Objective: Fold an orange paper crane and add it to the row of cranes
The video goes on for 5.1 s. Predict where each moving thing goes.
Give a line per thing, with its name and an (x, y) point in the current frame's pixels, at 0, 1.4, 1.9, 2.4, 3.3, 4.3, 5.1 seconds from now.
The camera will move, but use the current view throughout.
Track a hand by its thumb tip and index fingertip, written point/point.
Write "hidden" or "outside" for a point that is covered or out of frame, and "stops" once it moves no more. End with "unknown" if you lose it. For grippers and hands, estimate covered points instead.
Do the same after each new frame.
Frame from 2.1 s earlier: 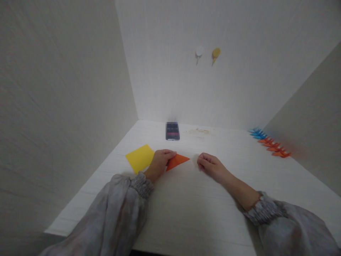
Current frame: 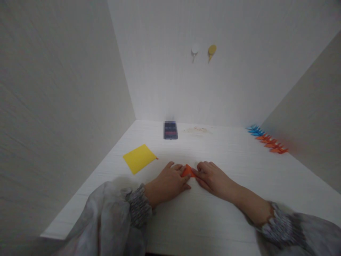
left hand: (191, 187)/(191, 176) (186, 192)/(193, 176) (184, 189)/(188, 178) (181, 183)/(176, 188) (182, 180)/(182, 182) (188, 173)/(191, 173) (188, 162)/(189, 166)
right hand: (197, 179)/(191, 173) (192, 178)/(187, 175) (194, 176)/(189, 171) (192, 178)/(189, 173) (192, 180)/(187, 178) (195, 174)/(188, 172) (199, 172)/(193, 171)

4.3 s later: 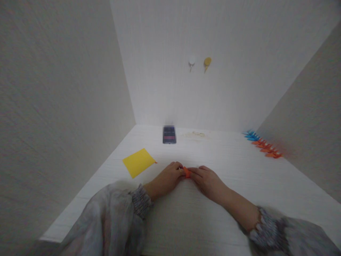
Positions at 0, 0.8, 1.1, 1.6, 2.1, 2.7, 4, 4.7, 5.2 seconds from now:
left hand: (186, 177)/(189, 176) (185, 166)/(187, 169) (188, 171)/(183, 165) (187, 169)/(182, 163) (185, 166)/(186, 163) (185, 166)/(181, 165) (190, 171)/(188, 171) (191, 171)/(188, 171) (191, 173)/(187, 171)
right hand: (192, 178)/(185, 175) (196, 176)/(190, 175) (196, 177)/(191, 171) (190, 175)/(188, 175) (193, 173)/(191, 173) (192, 174)/(189, 173) (190, 177)/(187, 170) stops

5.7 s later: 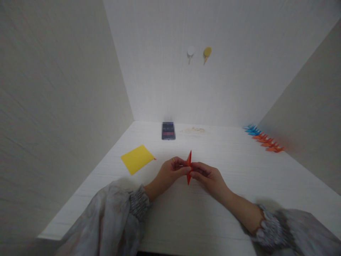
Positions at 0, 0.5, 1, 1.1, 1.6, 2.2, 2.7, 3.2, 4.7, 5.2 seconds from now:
orange origami paper: (189, 167) (189, 168) (189, 167) (189, 167) (192, 167) (196, 168) (196, 173) (199, 177) (189, 174) (190, 178)
left hand: (191, 169)/(187, 166) (191, 169)/(187, 166) (191, 170)/(186, 165) (191, 172)/(187, 166) (193, 175)/(189, 158) (194, 173)/(193, 164) (189, 164)/(192, 169) (191, 167)/(193, 173) (185, 164)/(186, 166) (190, 169)/(190, 170)
right hand: (191, 174)/(188, 165) (191, 174)/(188, 166) (191, 175)/(187, 165) (191, 175)/(187, 166) (194, 173)/(189, 167) (195, 172)/(189, 163) (198, 177)/(187, 167) (199, 177)/(189, 169) (202, 164)/(192, 161) (192, 169)/(190, 172)

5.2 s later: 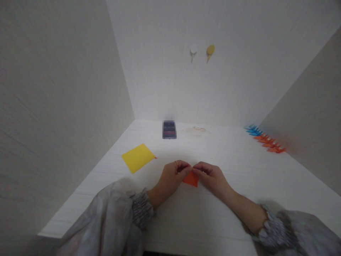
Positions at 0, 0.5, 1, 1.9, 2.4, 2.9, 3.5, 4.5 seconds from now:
left hand: (191, 169)/(192, 170) (190, 167)/(191, 171) (193, 171)/(190, 169) (188, 175)/(188, 170) (189, 179)/(192, 177) (188, 183)/(193, 179) (187, 192)/(193, 182) (189, 193)/(193, 182)
right hand: (193, 169)/(192, 172) (193, 170)/(192, 174) (193, 169)/(195, 174) (193, 173)/(191, 175) (191, 172)/(190, 171) (195, 179)/(191, 177) (197, 182)/(192, 179) (205, 181)/(197, 178)

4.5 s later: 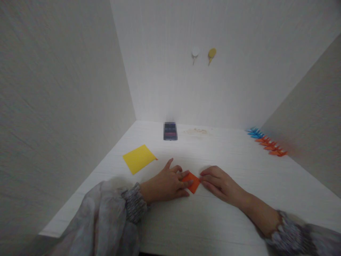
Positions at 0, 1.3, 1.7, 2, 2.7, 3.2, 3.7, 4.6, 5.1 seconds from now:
orange origami paper: (192, 182) (189, 180) (196, 177) (191, 180) (190, 181) (188, 180) (188, 178) (190, 176) (190, 176)
left hand: (189, 196)/(194, 184) (183, 184)/(186, 179) (184, 180)/(188, 177) (189, 185)/(193, 173) (188, 185)/(190, 175) (185, 181)/(189, 180) (189, 187)/(189, 180) (188, 180)/(190, 181) (189, 178)/(190, 180)
right hand: (206, 184)/(198, 180) (199, 186)/(190, 182) (205, 182)/(198, 179) (199, 185)/(192, 182) (201, 185)/(195, 184) (194, 189)/(190, 184) (196, 184)/(190, 182) stops

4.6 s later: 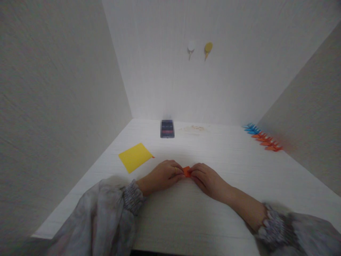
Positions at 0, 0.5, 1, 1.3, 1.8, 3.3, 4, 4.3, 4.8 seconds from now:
left hand: (185, 177)/(186, 178) (185, 175)/(187, 176) (186, 174)/(185, 175) (184, 173)/(184, 174) stops
right hand: (192, 177)/(188, 177) (192, 178)/(188, 177) (192, 179)/(187, 179) (191, 182)/(186, 179) (191, 177)/(189, 178) (193, 176)/(192, 178) (193, 177)/(193, 178) (194, 177)/(194, 177) (195, 175)/(196, 176)

